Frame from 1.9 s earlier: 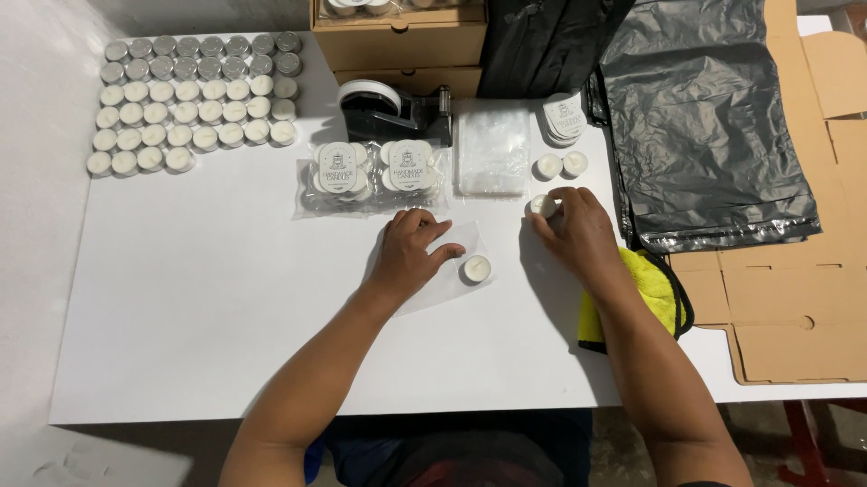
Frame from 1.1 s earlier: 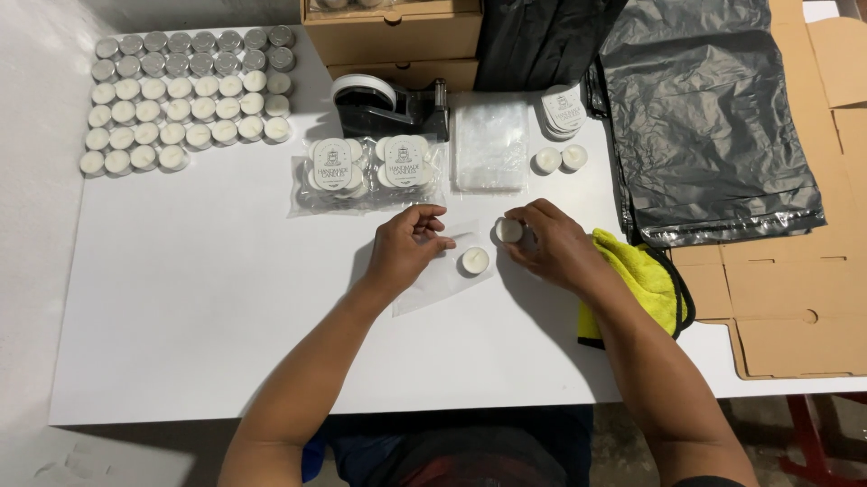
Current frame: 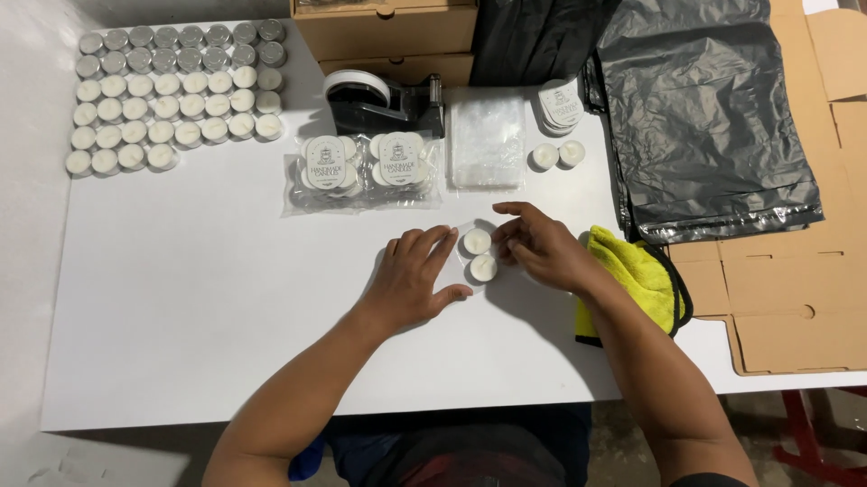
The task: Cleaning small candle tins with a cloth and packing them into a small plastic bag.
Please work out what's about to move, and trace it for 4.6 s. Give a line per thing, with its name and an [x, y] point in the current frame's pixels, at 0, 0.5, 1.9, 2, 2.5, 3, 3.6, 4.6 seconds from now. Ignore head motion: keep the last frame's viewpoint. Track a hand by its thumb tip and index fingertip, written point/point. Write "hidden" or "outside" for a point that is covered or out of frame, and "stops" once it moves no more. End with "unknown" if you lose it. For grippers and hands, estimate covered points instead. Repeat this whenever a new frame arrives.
white tealight candle tin: [482, 268] [472, 275] [455, 272] [455, 272] [455, 272] [455, 272] [455, 272] [435, 274]
white tealight candle tin: [477, 242] [464, 250] [446, 249] [446, 249] [446, 249] [446, 249] [446, 249] hidden
white tealight candle tin: [545, 157] [545, 157] [529, 223] [521, 226] [474, 237] [465, 234] [465, 234] [456, 240]
white tealight candle tin: [570, 153] [570, 153] [570, 153] [570, 153] [570, 153] [553, 181] [483, 256] [460, 267]
right hand: [514, 246]/[496, 211] [508, 247]/[488, 211] [530, 239]/[517, 209] [527, 246]/[512, 207] [501, 247]/[494, 208] [545, 202]/[548, 184] [504, 271]/[500, 239] [517, 202]/[490, 204]

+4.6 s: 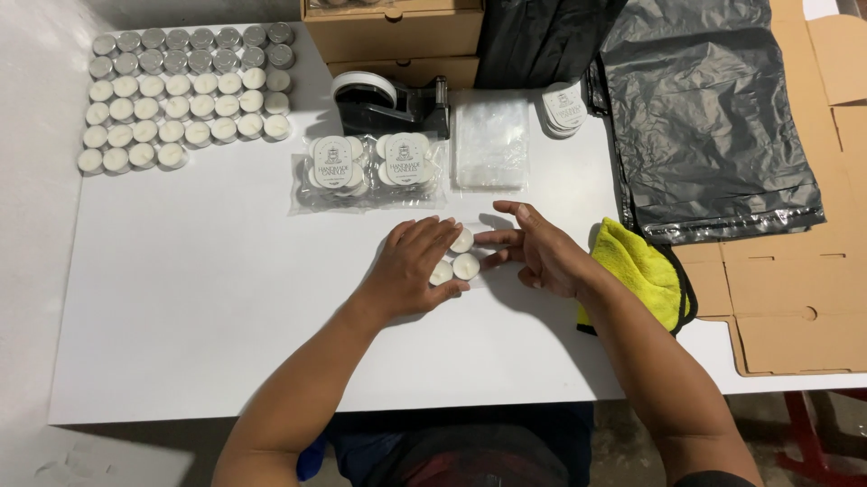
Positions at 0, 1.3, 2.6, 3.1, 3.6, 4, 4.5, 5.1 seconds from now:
white tealight candle tin: [461, 239] hidden hidden [444, 250] [444, 250] [444, 250] [444, 250] hidden
white tealight candle tin: [465, 266] [456, 275] [446, 277] [446, 277] [446, 277] [446, 277] [446, 277] hidden
printed candle label card: [564, 106] [564, 106] [563, 95] [546, 169] [518, 247] [493, 245] [474, 250] [451, 258]
left hand: [467, 288]/[461, 229] [484, 295]/[470, 234] [472, 306]/[465, 233] [456, 301]/[454, 229] [461, 295]/[456, 227] [456, 288]/[450, 222] [461, 295]/[452, 218] [463, 296]/[454, 217]
right hand: [522, 202]/[495, 204] [508, 215]/[486, 211] [562, 97]/[599, 112] [557, 169]/[559, 130] [541, 244]/[533, 218] [518, 243]/[513, 238] [506, 250]/[502, 246] [483, 254]/[478, 247]

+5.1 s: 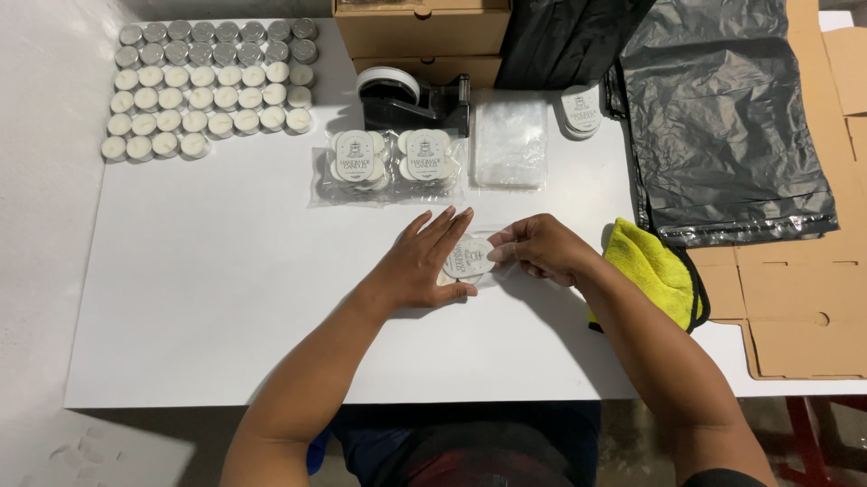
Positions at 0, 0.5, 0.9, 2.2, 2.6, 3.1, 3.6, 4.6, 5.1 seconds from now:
small clear plastic bag: [471, 261] [473, 260] [473, 260] [476, 256] [464, 266] [464, 277] [465, 277] [479, 225] [478, 238]
printed candle label card: [469, 256] [466, 253] [467, 252] [473, 254] [483, 283] [475, 286] [475, 286] hidden hidden
left hand: [479, 294]/[471, 216] [465, 263]/[469, 219] [467, 262]/[469, 219] [474, 274]/[470, 252] [489, 286]/[458, 258] [439, 247]/[424, 252] [443, 251]/[436, 253] [447, 222]/[445, 219] [446, 239]/[444, 234]
right hand: [498, 254]/[493, 247] [533, 237]/[522, 227] [530, 246]/[515, 231] [528, 268]/[520, 242] [512, 240]/[517, 230] [496, 245]/[495, 253] [494, 250]/[494, 255] [517, 223]/[517, 218] [517, 243]/[514, 237]

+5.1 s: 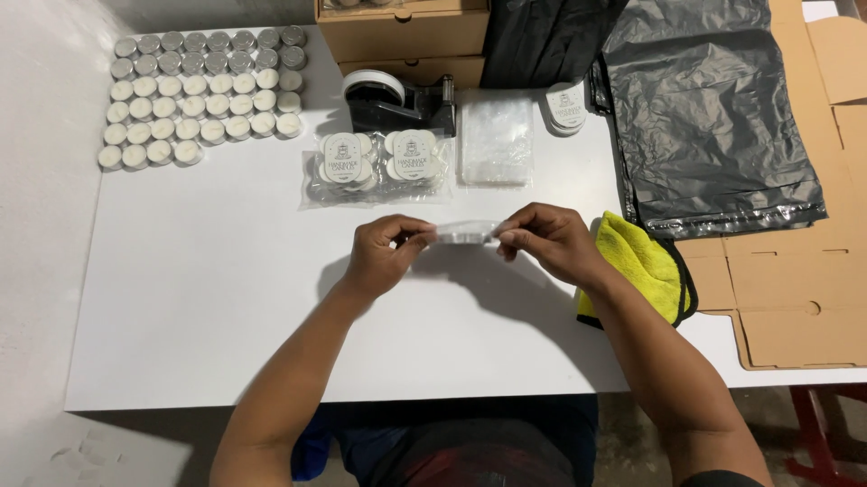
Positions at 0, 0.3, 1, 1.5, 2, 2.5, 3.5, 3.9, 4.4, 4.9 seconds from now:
small clear plastic bag: [465, 234] [463, 256] [468, 255] [467, 255] [463, 255] [432, 253] stops
white tealight candle tin: hidden [479, 241] [481, 239] [476, 239] [474, 238] [442, 237] stops
white tealight candle tin: hidden [454, 243] [457, 241] [452, 241] [451, 242] [419, 239] stops
white tealight candle tin: hidden [454, 267] [457, 267] [453, 266] [452, 268] [418, 265] stops
white tealight candle tin: hidden [478, 266] [480, 266] [477, 264] [475, 265] [442, 263] stops
left hand: [434, 235]/[431, 231] [434, 275]/[433, 275] [458, 268]/[459, 247] [455, 264]/[458, 241] [454, 267]/[454, 260] [415, 260]/[420, 254] stops
right hand: [504, 237]/[501, 232] [496, 272]/[497, 271] [491, 261]/[496, 255] [494, 260]/[492, 239] [497, 260]/[497, 246] [466, 80]/[451, 75] [449, 80]/[451, 93] [455, 90]/[456, 101] [458, 89]/[460, 98] [463, 90]/[457, 100]

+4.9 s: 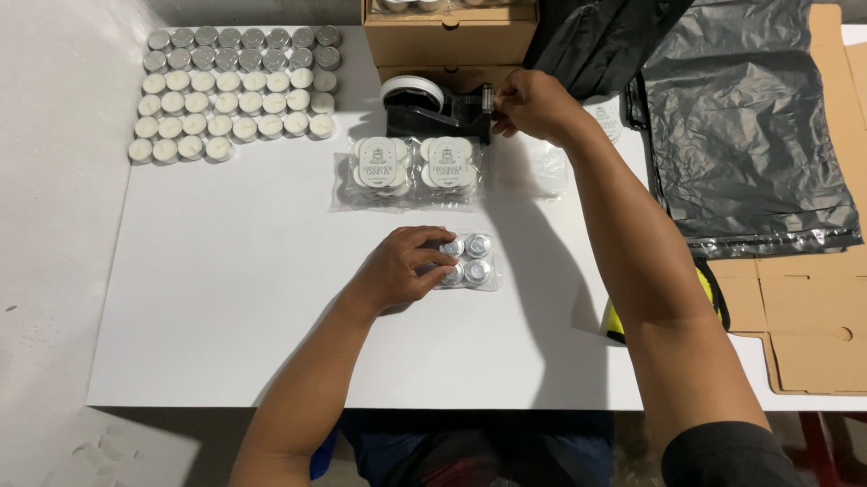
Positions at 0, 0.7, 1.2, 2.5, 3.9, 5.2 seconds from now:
small clear plastic bag: [465, 260] [466, 260] [467, 259] [463, 259] [485, 249] [386, 165]
printed candle label card: hidden hidden hidden hidden [492, 245] [384, 161]
left hand: [449, 269]/[454, 264] [453, 270]/[451, 263] [452, 265]/[450, 261] [453, 268]/[453, 260] [467, 233]/[464, 235] [355, 156]/[356, 156]
right hand: [503, 101]/[496, 111] [512, 144]/[508, 144] [486, 247]/[476, 242] [491, 303]/[473, 259] [515, 240]/[510, 240] [531, 232]/[528, 231]

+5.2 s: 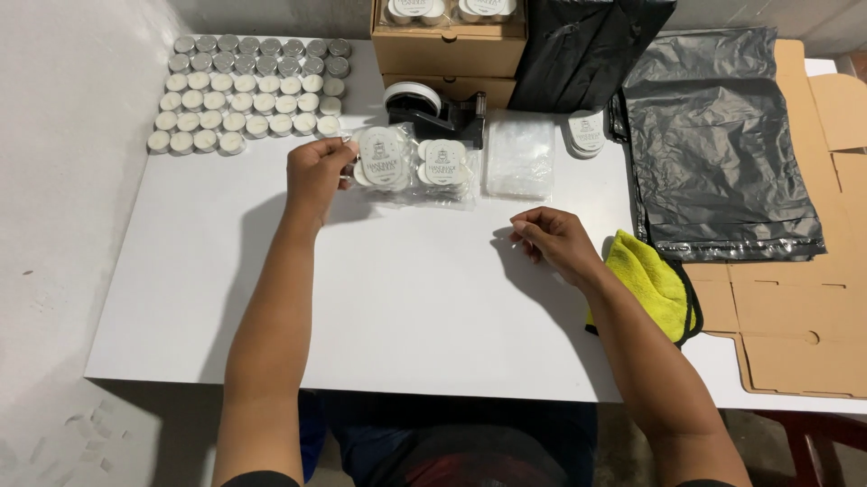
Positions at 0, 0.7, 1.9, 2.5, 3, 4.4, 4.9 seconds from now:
yellow cleaning cloth: [649, 285] [623, 301] [599, 308] [594, 306] [595, 300] [524, 278] [530, 284]
white tealight candle tin: [230, 142] [230, 142] [243, 169] [257, 195] [337, 209] [479, 235] [477, 232]
left hand: [355, 147]/[356, 149] [320, 148]/[323, 150] [255, 173]/[244, 173] [272, 200]/[257, 183] [348, 217]/[337, 197] [472, 252]/[480, 234] [472, 245]/[478, 226]
right hand: [515, 225]/[512, 225] [598, 266]/[617, 254] [559, 271]/[574, 259] [562, 275]/[562, 257] [565, 270]/[555, 256] [503, 240]/[495, 226] [499, 250]/[493, 239]

